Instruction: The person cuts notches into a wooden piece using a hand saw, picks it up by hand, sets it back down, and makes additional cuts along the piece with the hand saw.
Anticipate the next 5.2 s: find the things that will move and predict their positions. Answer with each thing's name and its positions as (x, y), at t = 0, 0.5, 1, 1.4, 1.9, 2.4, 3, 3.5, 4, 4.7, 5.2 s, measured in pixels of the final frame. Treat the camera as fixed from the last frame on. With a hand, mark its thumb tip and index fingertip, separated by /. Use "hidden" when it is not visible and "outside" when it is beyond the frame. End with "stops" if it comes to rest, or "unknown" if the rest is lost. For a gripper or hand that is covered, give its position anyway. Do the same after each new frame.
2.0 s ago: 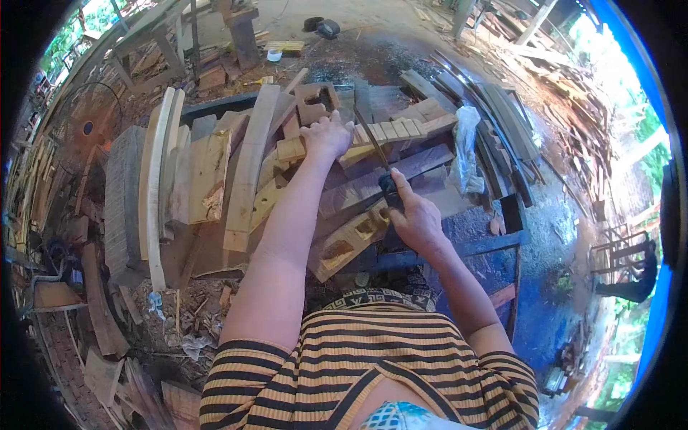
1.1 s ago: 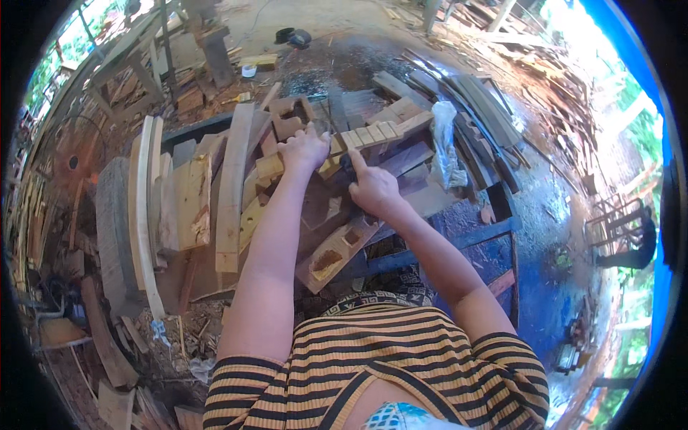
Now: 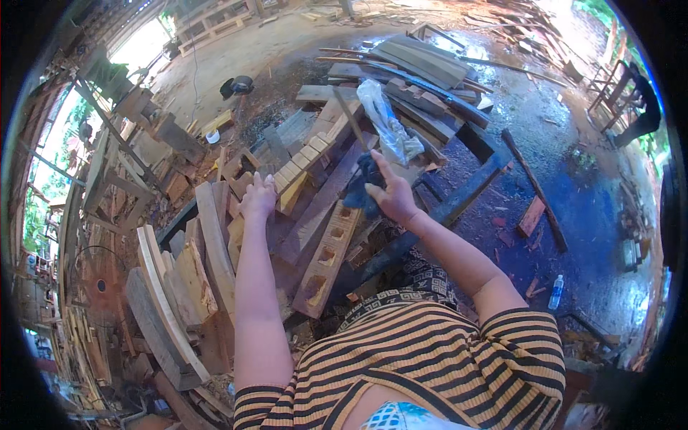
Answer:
hand saw with dark blue handle: (360, 142) (371, 140) (382, 135) (385, 137) (386, 137) (387, 137) (382, 141) (388, 138) (386, 137) (348, 146) (346, 154)
curved wooden piece with notches: (278, 181) (277, 180) (271, 177) (232, 188) (188, 289) (195, 290) (236, 242) (288, 190) stops
left hand: (270, 177)/(255, 173) (274, 180)/(262, 175) (285, 189)/(260, 173) (252, 216)/(225, 199) (162, 290)/(187, 270) (172, 292)/(195, 272) (220, 256)/(247, 247) (299, 197)/(276, 178) (294, 193)/(277, 176) (294, 169)/(288, 176) (298, 166)/(290, 176)
right hand: (368, 186)/(375, 150) (378, 189)/(388, 154) (385, 181)/(392, 151) (390, 178)/(397, 148) (389, 177)/(397, 148) (389, 179)/(398, 150) (383, 184)/(393, 152) (389, 182)/(397, 151) (388, 181)/(397, 150) (373, 186)/(365, 146) (375, 187)/(362, 152)

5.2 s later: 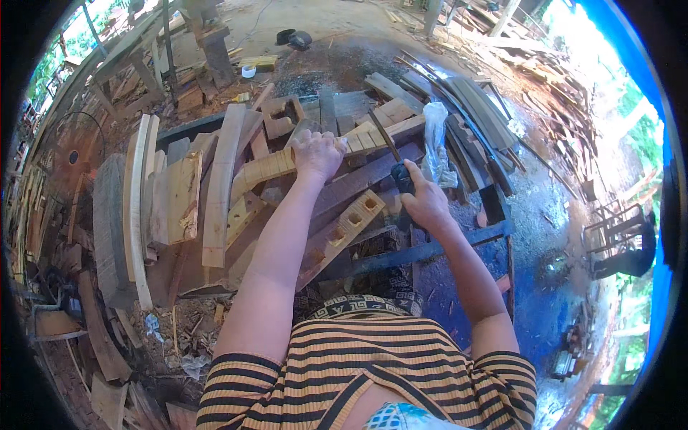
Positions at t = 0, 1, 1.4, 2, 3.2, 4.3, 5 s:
hand saw with dark blue handle: (396, 154) (410, 182) (389, 145) (386, 140) (386, 162) (394, 184) (391, 177)
right hand: (406, 196)/(410, 160) (423, 233)/(426, 192) (400, 188)/(402, 155) (394, 180)/(397, 148) (394, 207)/(397, 169) (408, 238)/(411, 198) (403, 226)/(406, 187)

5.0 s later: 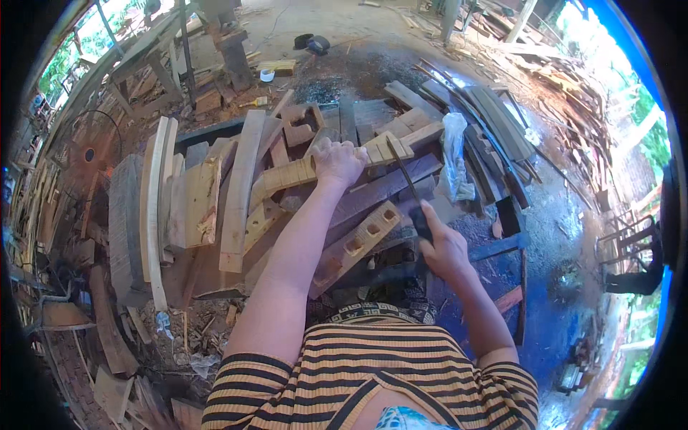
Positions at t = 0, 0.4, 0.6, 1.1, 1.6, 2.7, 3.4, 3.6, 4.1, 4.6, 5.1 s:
hand saw with dark blue handle: (412, 189) (406, 182) (414, 194) (412, 191) (396, 156) (419, 179) (396, 183) (386, 153) (397, 186) (401, 197) (387, 162)
right hand: (422, 239)/(426, 200) (417, 232)/(421, 193) (423, 244)/(427, 203) (422, 243)/(426, 205) (410, 202)/(413, 166) (433, 241)/(438, 195) (407, 230)/(410, 187) (398, 193)/(400, 157) (409, 237)/(412, 195) (414, 251)/(417, 209) (398, 208)/(400, 171)

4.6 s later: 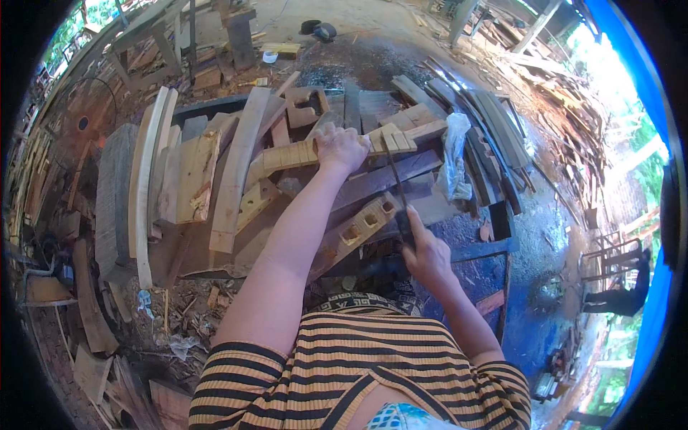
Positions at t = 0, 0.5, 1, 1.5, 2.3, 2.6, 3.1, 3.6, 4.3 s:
hand saw with dark blue handle: (400, 189) (388, 153) (389, 149) (400, 187) (392, 160) (391, 167) (386, 143) (393, 172) (392, 165)
right hand: (408, 243)/(414, 202) (395, 200)/(400, 163) (396, 195)/(400, 158) (408, 242)/(414, 199) (401, 207)/(406, 168) (401, 220)/(408, 180) (395, 191)/(401, 153) (400, 224)/(407, 183) (399, 218)/(406, 179)

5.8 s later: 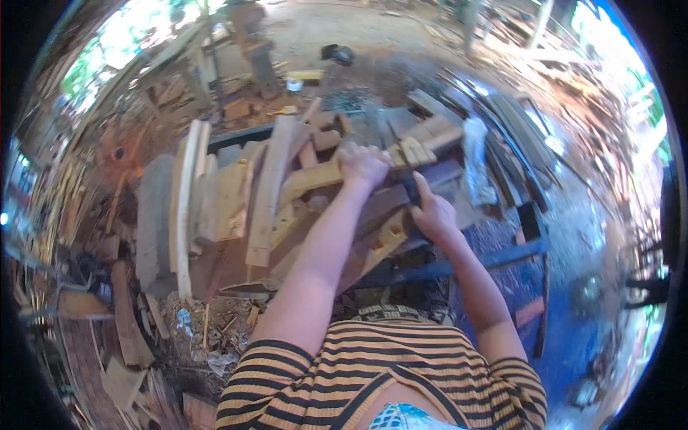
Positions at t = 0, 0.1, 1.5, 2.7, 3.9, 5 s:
hand saw with dark blue handle: (406, 164) (404, 164) (401, 173) (409, 199) (406, 197) (402, 188)
left hand: (384, 153)/(372, 156) (383, 153)/(370, 156) (384, 153)/(374, 157) (383, 154)/(372, 157) (382, 154)/(373, 157) (370, 154)/(359, 153)
right hand: (418, 211)/(421, 176) (416, 209)/(420, 174) (411, 213)/(413, 177) (419, 252)/(422, 209) (413, 254)/(419, 214) (412, 238)/(417, 200)

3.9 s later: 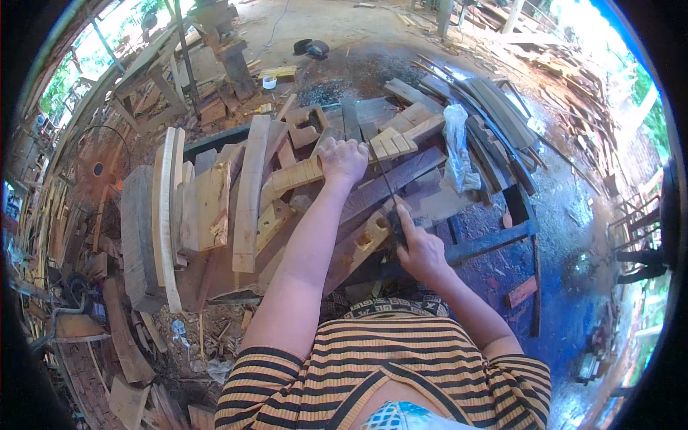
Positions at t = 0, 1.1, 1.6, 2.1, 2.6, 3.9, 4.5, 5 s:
hand saw with dark blue handle: (389, 187) (384, 178) (385, 191) (372, 165) (368, 153) (370, 155) (372, 168) (388, 203)
left hand: (361, 146)/(352, 149) (349, 147)/(338, 146) (350, 148)/(339, 147) (349, 149)/(339, 148) (352, 147)/(342, 147) (355, 148)/(345, 146) (351, 148)/(341, 148) (350, 148)/(339, 147)
right hand: (400, 245)/(404, 203) (398, 229)/(401, 189) (401, 244)/(402, 203) (388, 212)/(387, 175) (385, 197)/(383, 162) (386, 198)/(383, 164) (387, 215)/(387, 175) (401, 254)/(402, 215)

